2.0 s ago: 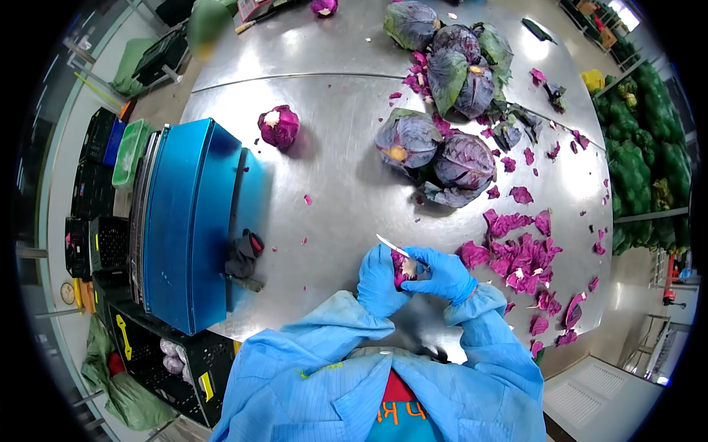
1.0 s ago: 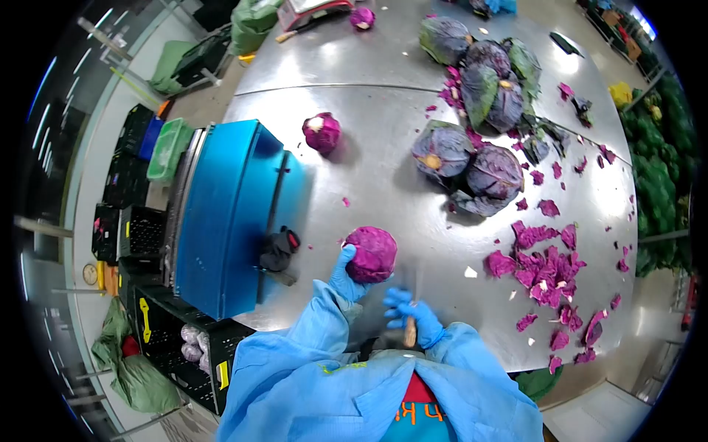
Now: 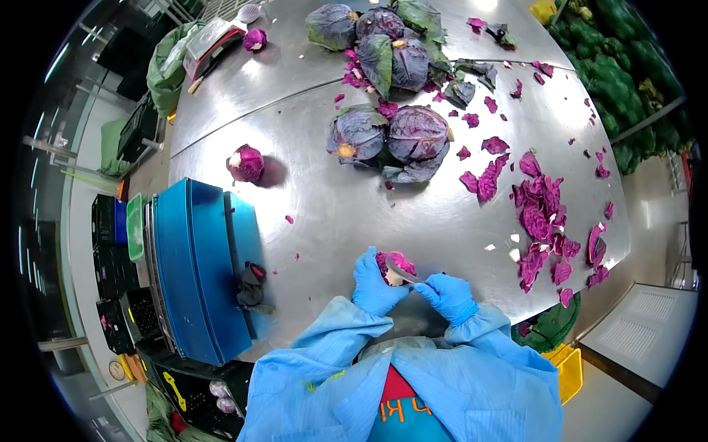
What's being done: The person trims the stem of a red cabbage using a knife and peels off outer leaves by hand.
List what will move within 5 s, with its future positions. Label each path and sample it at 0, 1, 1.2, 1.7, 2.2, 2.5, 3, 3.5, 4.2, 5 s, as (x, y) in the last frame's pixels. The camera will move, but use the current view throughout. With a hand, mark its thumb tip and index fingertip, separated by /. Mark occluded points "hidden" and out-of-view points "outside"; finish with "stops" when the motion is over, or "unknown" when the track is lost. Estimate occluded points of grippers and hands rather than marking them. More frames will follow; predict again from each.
peeled red cabbage: (394, 270) (393, 262) (392, 267) (392, 268) (391, 262) (393, 254) (392, 263) (391, 268) (387, 271) (387, 279)
knife with wooden handle: (414, 278) (392, 257) (407, 245) (412, 265) (405, 279) (408, 266) (415, 205) (405, 218) (385, 261) (382, 260)
left hand: (409, 288)/(373, 250) (404, 275)/(381, 259) (409, 280)/(369, 251) (402, 279)/(380, 256) (411, 276)/(365, 247) (416, 266)/(368, 243) (409, 279)/(372, 250) (405, 282)/(369, 250) (402, 289)/(387, 258) (403, 293)/(390, 274)
right hand: (416, 288)/(427, 288) (401, 266)/(420, 272) (406, 258)/(421, 258) (418, 272)/(429, 277) (410, 287)/(429, 285) (412, 274)/(432, 274) (419, 213)/(427, 233) (393, 226)/(398, 224) (391, 279)/(393, 267) (388, 277)/(396, 273)

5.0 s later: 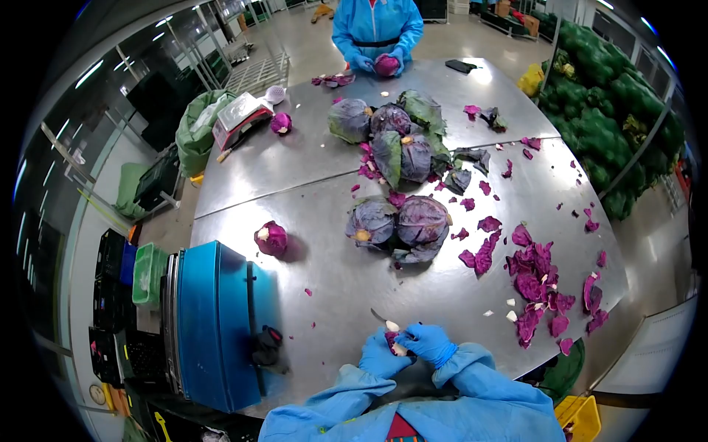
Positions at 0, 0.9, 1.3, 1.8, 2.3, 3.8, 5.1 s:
knife with wooden handle: (392, 326) (430, 318) (454, 320) (399, 349) (392, 351) (388, 349) (404, 339)
white cabbage stem piece: (392, 326) (422, 344) (434, 351) (427, 368) stops
left hand: (410, 355)/(399, 340) (404, 363)/(374, 330) (403, 363)/(373, 330) (400, 369)/(376, 332) (399, 364)/(396, 341) (394, 366)/(383, 332) (406, 358)/(377, 327)
right hand: (397, 340)/(404, 337) (434, 320)/(427, 316) (451, 313)/(442, 323) (404, 354)/(414, 354) (395, 353)/(408, 352) (389, 350)/(402, 352) (397, 364)/(407, 342)

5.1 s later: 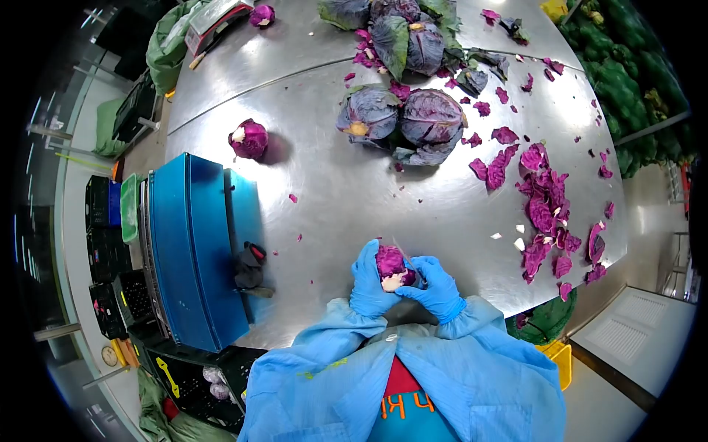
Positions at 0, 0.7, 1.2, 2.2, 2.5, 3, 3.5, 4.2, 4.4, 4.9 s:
peeled red cabbage: (391, 267) (403, 270) (404, 270) (393, 248) (392, 249) (392, 252) (391, 254) (382, 278) stops
knife with wooden handle: (406, 260) (412, 278) (417, 270) (413, 245) (444, 245) (418, 241) (433, 246) (449, 232) (455, 219) (409, 254)
torn purple cabbage leaf: hidden hidden hidden hidden (418, 253) (416, 254) (404, 255) (439, 245) (480, 191) (480, 191)
left hand: (406, 282)/(374, 244) (415, 284)/(389, 248) (415, 283)/(384, 245) (403, 261)/(385, 248) (406, 265)/(381, 240) (399, 262)/(376, 240) (405, 274)/(368, 233) (394, 296)/(369, 253) (398, 297)/(376, 251) (394, 292)/(371, 257)
right hand: (397, 291)/(408, 264) (412, 297)/(419, 279) (413, 295)/(422, 278) (412, 253)/(413, 237) (434, 251)/(438, 240) (412, 261)/(414, 244) (407, 258)/(424, 219) (452, 246)/(448, 228) (445, 239)/(451, 204) (405, 259)/(398, 243)

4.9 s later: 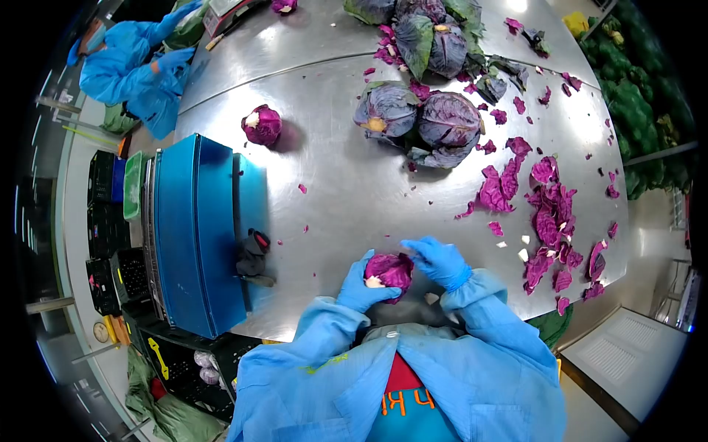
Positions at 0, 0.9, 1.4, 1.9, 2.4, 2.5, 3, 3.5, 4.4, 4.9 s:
peeled red cabbage: (387, 276) (378, 270) (385, 271) (405, 261) (410, 259) (410, 260) (413, 260) (410, 258) (409, 261) (415, 271)
knife with wooden handle: (416, 255) (422, 268) (424, 274) (431, 260) (422, 269) (423, 270) (415, 257) (422, 245) (415, 235) (430, 248)
large purple cabbage leaf: hidden (425, 240) (469, 175) stops
left hand: (398, 291)/(377, 255) (359, 285)/(379, 244) (388, 287)/(381, 244) (415, 281)/(395, 238) (420, 280)/(395, 238) (421, 281)/(395, 239) (428, 275)/(409, 241) (424, 274)/(415, 250) (429, 271)/(412, 250) (427, 280)/(407, 242)
right hand: (411, 259)/(406, 243) (442, 236)/(442, 231) (414, 284)/(410, 272) (435, 274)/(439, 275) (424, 278)/(428, 285) (424, 276)/(427, 285) (422, 261)/(425, 281) (418, 268)/(419, 243) (411, 262)/(419, 249) (445, 242)/(449, 249)

